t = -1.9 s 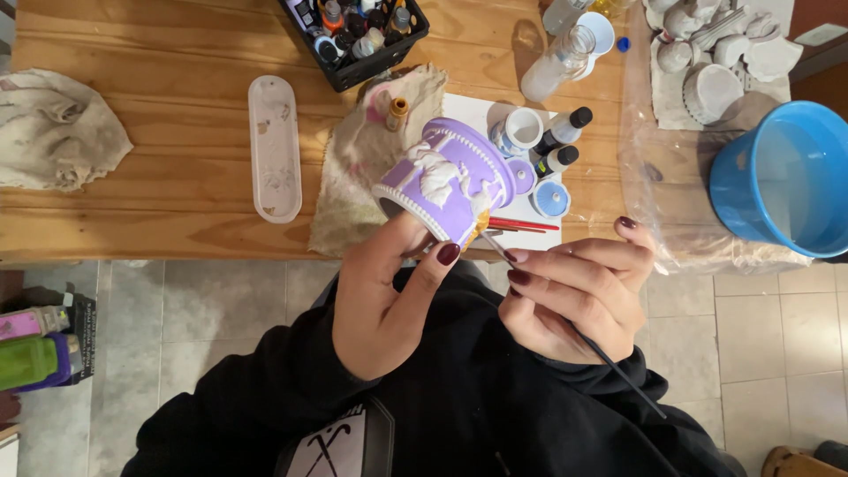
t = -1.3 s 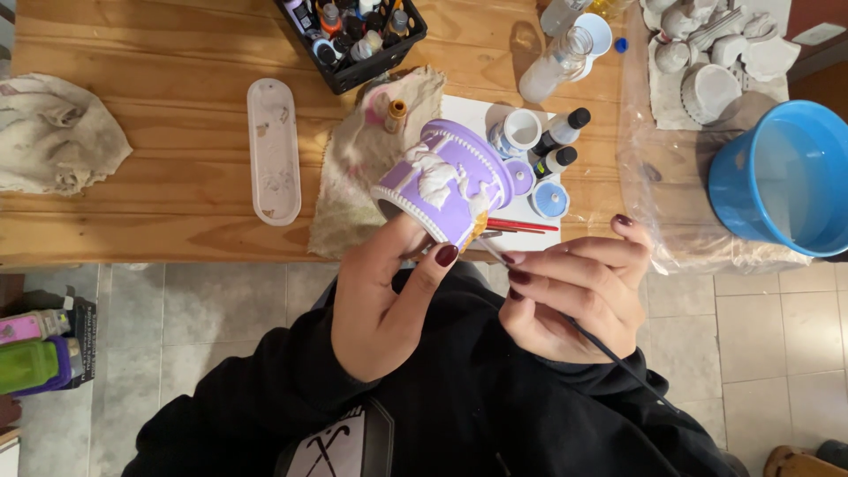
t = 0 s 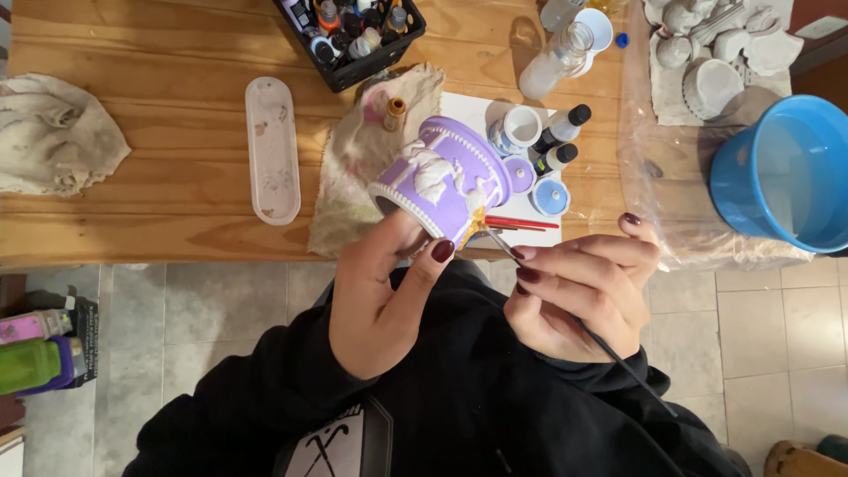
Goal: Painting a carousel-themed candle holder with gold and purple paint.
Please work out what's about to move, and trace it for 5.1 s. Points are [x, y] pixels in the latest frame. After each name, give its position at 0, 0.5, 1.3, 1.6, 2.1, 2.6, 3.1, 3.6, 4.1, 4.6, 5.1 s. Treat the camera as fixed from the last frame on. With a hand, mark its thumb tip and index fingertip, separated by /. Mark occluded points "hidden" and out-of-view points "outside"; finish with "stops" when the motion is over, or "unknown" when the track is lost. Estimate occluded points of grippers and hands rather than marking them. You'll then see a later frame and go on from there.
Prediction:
purple carousel candle holder: [441, 182] [442, 184] [439, 182] [440, 183] [441, 183] [441, 183] [442, 182] [443, 182] [441, 184] [427, 180] [347, 149]
thin black-handled paintbrush: [578, 321] [570, 321] [578, 322] [575, 322] [569, 317] [574, 321] [575, 321] [574, 321] [584, 314] [650, 292] [446, 155]
left hand: [441, 242]/[452, 221] [443, 243]/[454, 215] [438, 244]/[450, 215] [440, 243]/[452, 219] [442, 243]/[454, 225] [443, 243]/[456, 218] [443, 243]/[455, 218] [442, 242]/[459, 216] [438, 246]/[452, 223] [412, 240]/[427, 208] [346, 190]/[347, 158]
right hand: [524, 262]/[532, 273] [516, 262]/[524, 274] [530, 260]/[534, 277] [522, 264]/[529, 273] [514, 265]/[527, 271] [512, 268]/[523, 277] [514, 272]/[526, 278] [514, 271]/[523, 279] [519, 261]/[529, 264] [579, 246]/[590, 241] [435, 166]/[431, 159]

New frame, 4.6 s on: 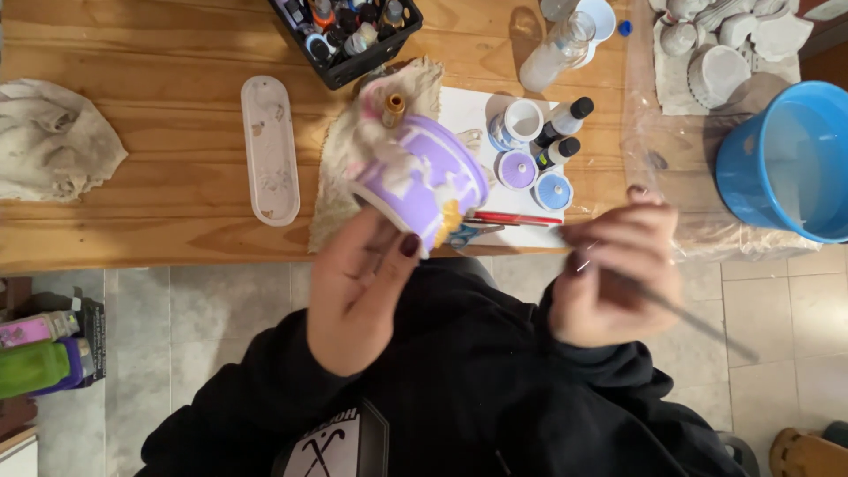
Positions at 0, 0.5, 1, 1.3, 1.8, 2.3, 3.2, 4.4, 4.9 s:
purple carousel candle holder: [421, 182] [341, 150] [340, 131] [344, 132] [353, 133] [469, 160] [521, 231] [530, 237] [528, 238]
thin black-handled paintbrush: [649, 294] [444, 150] [421, 151] [419, 154] [483, 125] [686, 291] [662, 404] [668, 406] [662, 413]
left hand: [407, 244]/[422, 210] [341, 193]/[341, 159] [343, 167]/[347, 147] [345, 169]/[354, 150] [346, 173]/[364, 157] [459, 253]/[462, 203] [499, 328]/[517, 299] [508, 333]/[523, 307] [507, 333]/[519, 306]
right hand: [576, 247]/[587, 242] [433, 162]/[429, 155] [412, 160]/[411, 154] [409, 161]/[411, 156] [463, 132]/[464, 126] [632, 266]/[650, 267] [592, 341]/[628, 351] [599, 346]/[633, 355] [595, 347]/[626, 356]

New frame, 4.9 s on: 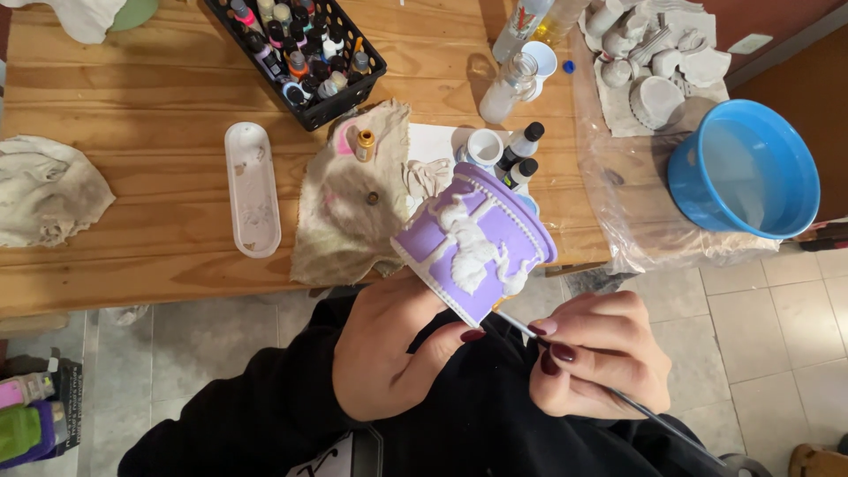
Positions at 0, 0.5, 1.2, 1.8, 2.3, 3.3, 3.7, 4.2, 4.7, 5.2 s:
purple carousel candle holder: [474, 244] [474, 243] [472, 246] [471, 246] [374, 187] [338, 185] [371, 203] [436, 295] [435, 307] [435, 311]
thin black-handled paintbrush: [610, 390] [611, 386] [607, 396] [604, 398] [604, 183] [398, 176] [491, 109] [546, 170] [559, 189] [555, 195]
left hand: [465, 331]/[473, 305] [468, 330]/[473, 306] [464, 331]/[475, 302] [464, 331]/[474, 302] [370, 260]/[359, 188] [327, 212]/[332, 184] [342, 229]/[360, 188] [398, 297]/[446, 283] [415, 297]/[412, 303] [420, 295]/[430, 305]
right hand: [547, 338]/[573, 342] [544, 348]/[571, 346] [534, 344]/[562, 346] [533, 357]/[563, 353] [575, 168]/[575, 160] [392, 183]/[394, 179] [476, 123]/[476, 113] [505, 222]/[510, 212] [497, 246]/[507, 231] [496, 248]/[510, 233]

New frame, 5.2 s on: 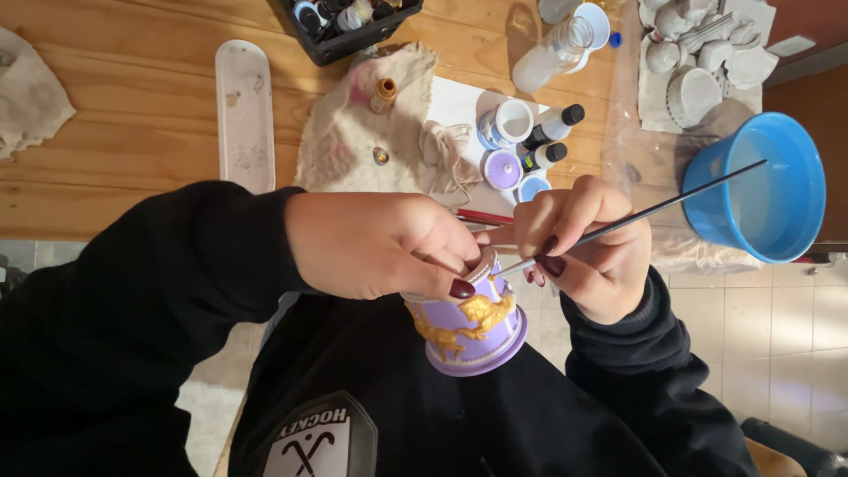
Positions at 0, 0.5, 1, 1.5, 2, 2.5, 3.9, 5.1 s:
left hand: [457, 300]/[459, 305] [456, 299]/[463, 294] [451, 297]/[468, 290] [458, 302]/[465, 300] [458, 298]/[461, 301] [459, 300]/[455, 303] [458, 298]/[432, 299] [464, 295]/[408, 278]

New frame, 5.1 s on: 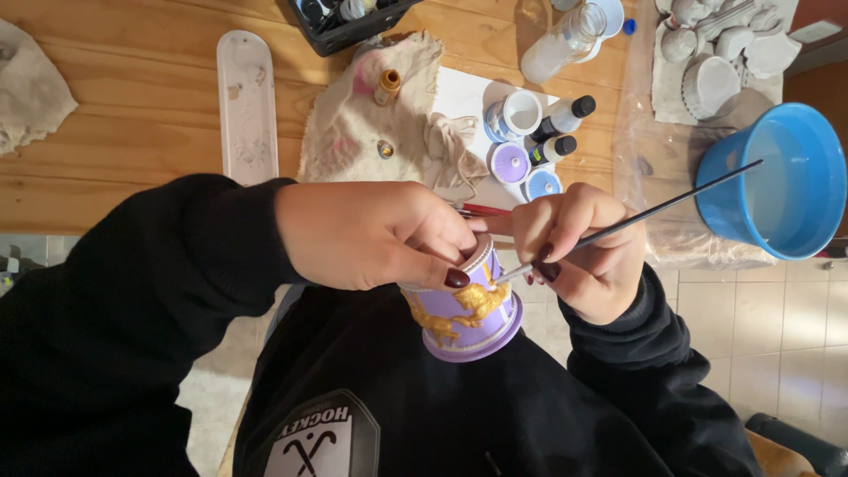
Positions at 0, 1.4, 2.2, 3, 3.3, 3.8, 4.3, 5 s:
left hand: [468, 290]/[411, 272] [458, 291]/[410, 270] [458, 293]/[417, 283] [449, 298]/[422, 293] [450, 294]/[416, 283] [456, 296]/[417, 286] [458, 291]/[411, 274] [449, 290]/[414, 279]
right hand: [542, 262]/[564, 252] [539, 267]/[558, 261] [531, 260]/[558, 251] [539, 267]/[559, 258] [532, 262]/[555, 248] [528, 261]/[554, 251] [527, 266]/[552, 256] [536, 273]/[553, 270]

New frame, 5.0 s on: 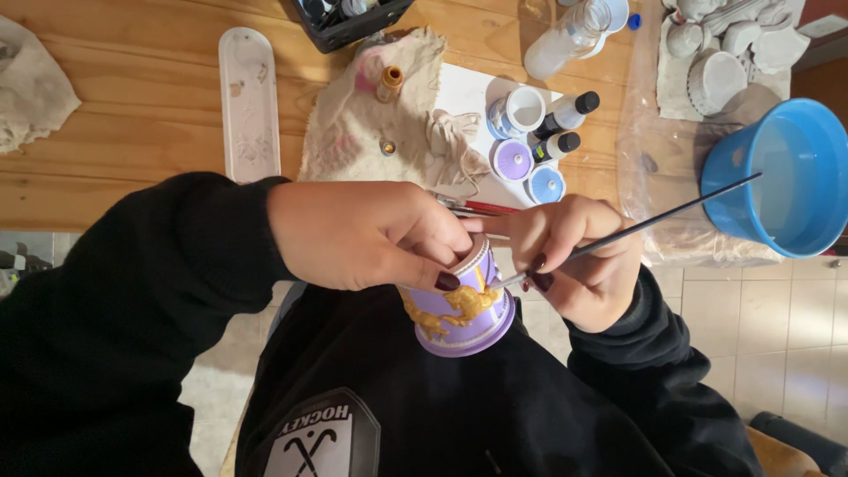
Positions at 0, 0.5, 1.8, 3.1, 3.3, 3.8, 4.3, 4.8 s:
purple carousel candle holder: [458, 299] [457, 298] [457, 175] [355, 116] [363, 112] [463, 175] [501, 209] [511, 210]
thin black-handled paintbrush: [624, 232] [623, 235] [610, 192] [424, 141] [440, 131] [699, 283] [683, 350] [681, 348]
left hand: [448, 289]/[413, 278] [438, 290]/[417, 283] [394, 178]/[410, 190] [323, 142]/[339, 130] [328, 142]/[340, 125] [419, 225]/[442, 188] [456, 265]/[483, 236] [470, 277]/[496, 244]
right hand: [536, 270]/[554, 268] [529, 261]/[553, 257] [581, 205]/[587, 205] [409, 148]/[410, 140] [420, 141]/[419, 134] [649, 259]/[666, 254] [601, 298]/[638, 300] [602, 296]/[640, 302]

